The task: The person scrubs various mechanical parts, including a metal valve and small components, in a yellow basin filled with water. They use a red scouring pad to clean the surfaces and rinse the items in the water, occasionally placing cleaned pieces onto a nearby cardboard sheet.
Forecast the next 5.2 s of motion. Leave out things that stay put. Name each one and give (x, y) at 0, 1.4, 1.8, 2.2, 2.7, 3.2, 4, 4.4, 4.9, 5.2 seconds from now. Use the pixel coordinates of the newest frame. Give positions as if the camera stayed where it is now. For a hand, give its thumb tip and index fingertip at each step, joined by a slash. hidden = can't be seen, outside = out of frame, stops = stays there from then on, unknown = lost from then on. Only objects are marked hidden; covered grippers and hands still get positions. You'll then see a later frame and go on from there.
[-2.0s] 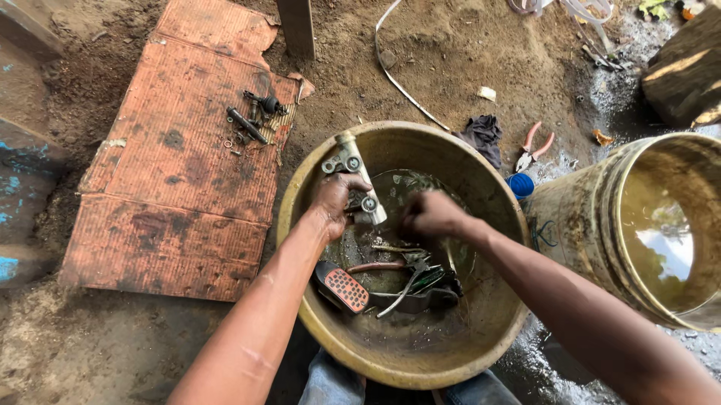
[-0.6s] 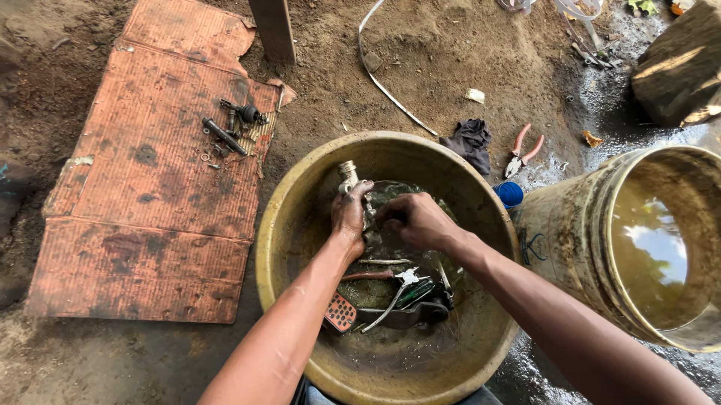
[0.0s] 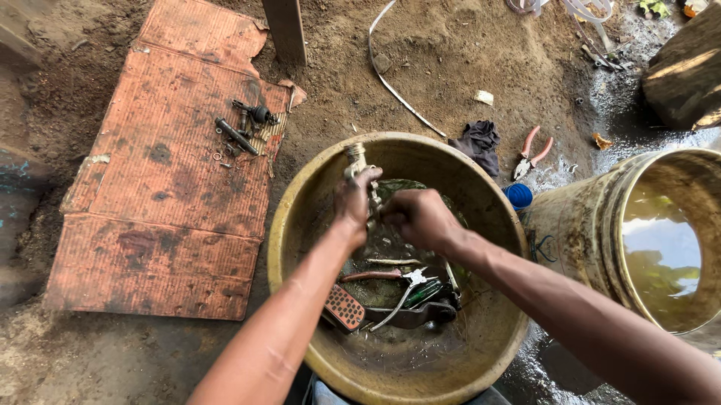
silver metal valve body: (365, 187) (370, 178) (370, 169) (374, 162) (371, 170) (376, 179) (370, 185) (371, 189) (374, 197) (373, 195)
small dark scouring pad: hidden hidden hidden hidden hidden hidden (421, 210) (434, 198) (412, 209) (393, 213)
left hand: (378, 174)/(371, 178) (378, 167)/(385, 168) (384, 166)/(380, 159) (388, 164)/(382, 160) (387, 164)/(383, 161) (386, 169)/(391, 168) (361, 158)/(378, 161) (361, 163)/(376, 172) (365, 164)/(378, 176) (376, 164)/(389, 178)
right hand: (395, 215)/(387, 215) (399, 220)/(393, 218) (392, 197)/(403, 201) (396, 199)/(398, 196) (400, 195)/(398, 200) (375, 225)/(383, 221) (437, 224)/(433, 195) (422, 211)/(419, 201) (406, 215)/(402, 208) (410, 224)/(389, 206)

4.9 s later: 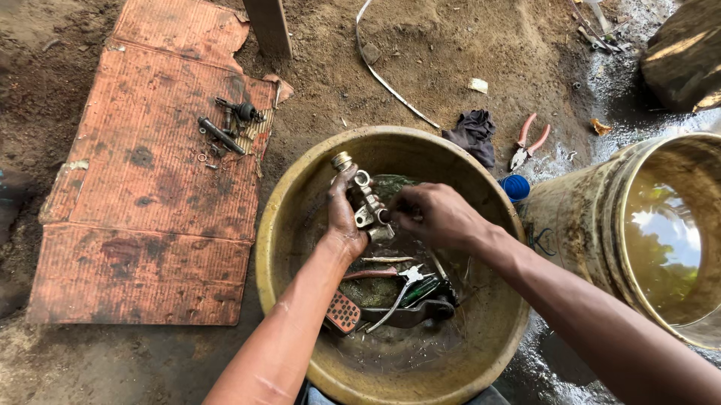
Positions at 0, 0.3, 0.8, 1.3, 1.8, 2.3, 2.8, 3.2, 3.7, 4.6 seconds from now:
silver metal valve body: (364, 198) (363, 196) (366, 189) (369, 183) (377, 175) (373, 171) (362, 177) (362, 181) (358, 171) (357, 172)
small dark scouring pad: (403, 210) (384, 214) hidden hidden hidden hidden (387, 209) (422, 201) (388, 196) (384, 203)
left hand: (353, 165)/(368, 176) (365, 164)/(380, 178) (375, 168)/(373, 180) (385, 163)/(376, 178) (394, 169)/(387, 178) (393, 167)/(386, 173) (368, 158)/(367, 161) (343, 154)/(365, 162) (357, 151)/(362, 157) (367, 165)/(371, 156)
right hand: (397, 217)/(394, 209) (402, 225)/(380, 207) (396, 232)/(386, 214) (398, 227)/(392, 213) (395, 216)/(399, 216) (387, 213)/(383, 223) (386, 207)/(388, 225) (413, 209)/(419, 201) (390, 195)/(385, 196) (389, 208)/(385, 207)

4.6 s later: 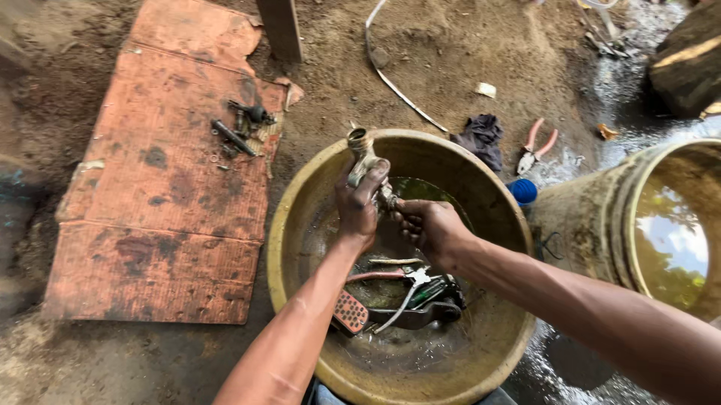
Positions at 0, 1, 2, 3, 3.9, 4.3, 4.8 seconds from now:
silver metal valve body: (370, 173) (382, 205) (381, 153) (383, 156) (376, 193) (376, 191) (373, 187)
small dark scouring pad: (395, 205) hidden hidden hidden (440, 206) (414, 208) (410, 214)
left hand: (379, 166)/(383, 158) (389, 180)/(395, 191) (403, 152)/(390, 165) (396, 156)/(392, 150) (361, 160)/(378, 166) (376, 171)/(381, 172) (374, 169)/(377, 164)
right hand: (400, 209)/(395, 209) (409, 231)/(410, 221) (401, 197)/(402, 203) (396, 196)/(403, 196) (440, 212)/(432, 204) (411, 209)/(410, 204) (403, 218)/(398, 204)

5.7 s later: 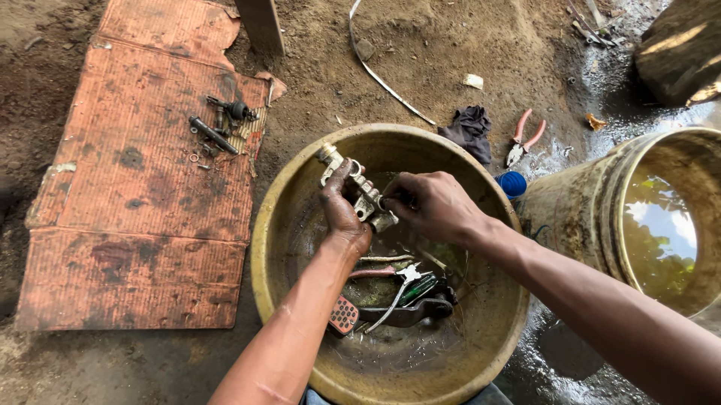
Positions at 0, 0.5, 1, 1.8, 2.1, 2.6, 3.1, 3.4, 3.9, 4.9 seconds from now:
silver metal valve body: (358, 188) (360, 185) (361, 173) (358, 180) (359, 183) (361, 183) (345, 178) (340, 181) (359, 202) (369, 215)
small dark scouring pad: (394, 202) (396, 202) (401, 209) (391, 218) (388, 220) (390, 221) (387, 207) hidden hidden (398, 220)
left hand: (344, 162)/(357, 166) (355, 165)/(363, 162) (374, 159)/(369, 168) (370, 165)/(366, 173) (370, 166)/(365, 178) (369, 168)/(369, 175) (346, 158)/(350, 161) (342, 171)/(345, 162) (356, 168)/(369, 178) (360, 181)/(380, 188)
right hand: (393, 204)/(394, 196) (392, 205)/(405, 199) (393, 218)/(394, 209) (385, 224)/(381, 214) (384, 229)/(384, 214) (381, 226)/(382, 219) (374, 211)/(373, 208) (381, 198)/(376, 201) (391, 225)/(385, 211) (392, 232)/(386, 221)

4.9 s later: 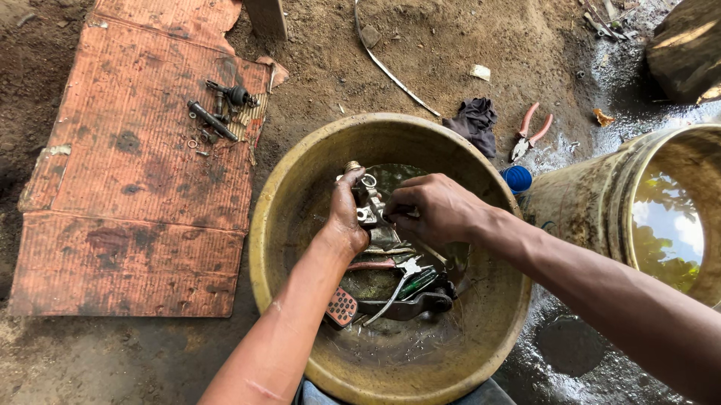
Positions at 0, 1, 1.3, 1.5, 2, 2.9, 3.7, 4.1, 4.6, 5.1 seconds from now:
silver metal valve body: (370, 206) (366, 172) (373, 167) (368, 170) (373, 196) (378, 212) (368, 190) (366, 186) stops
small dark scouring pad: (400, 211) hidden hidden hidden (405, 195) hidden hidden hidden hidden hidden
left hand: (362, 171)/(382, 178) (384, 162)/(383, 167) (389, 167)/(385, 165) (377, 163)/(378, 161) (364, 161)/(382, 171) (368, 169)/(393, 185) (361, 171)/(371, 186) (378, 175)/(370, 176) (376, 185)/(375, 188) (373, 181)/(380, 182)
right hand: (394, 223)/(388, 212) (392, 204)/(392, 205) (400, 203)/(400, 206) (411, 193)/(404, 196) (405, 211)/(399, 202) (405, 203)/(390, 191) (384, 188)/(387, 184) (381, 195)/(388, 201) (380, 191)/(379, 200) (387, 191)/(386, 197)

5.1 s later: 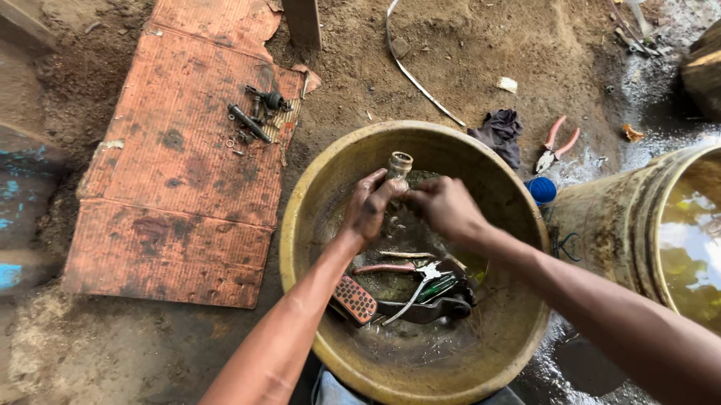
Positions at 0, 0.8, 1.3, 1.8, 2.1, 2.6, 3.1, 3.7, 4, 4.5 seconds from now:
silver metal valve body: (393, 186) (388, 209) (388, 202) (385, 193) (380, 207) (388, 200) (392, 179) (378, 208) (389, 191) (388, 209)
left hand: (396, 183)/(402, 184) (384, 175)/(403, 189) (383, 179)/(401, 186) (386, 180)/(392, 190) (382, 185)/(391, 198) (395, 172)/(402, 181) (396, 161)/(401, 169) (386, 168)/(396, 191) (390, 173)/(397, 183) (380, 164)/(408, 196)
right hand: (409, 194)/(407, 200) (407, 203)/(405, 181) (406, 203)/(403, 200) (408, 190)/(395, 195) (402, 216)/(391, 203) (409, 196)/(403, 195) (407, 187)/(397, 182) (402, 225)/(393, 196) (403, 187)/(397, 186) (445, 193)/(445, 179)

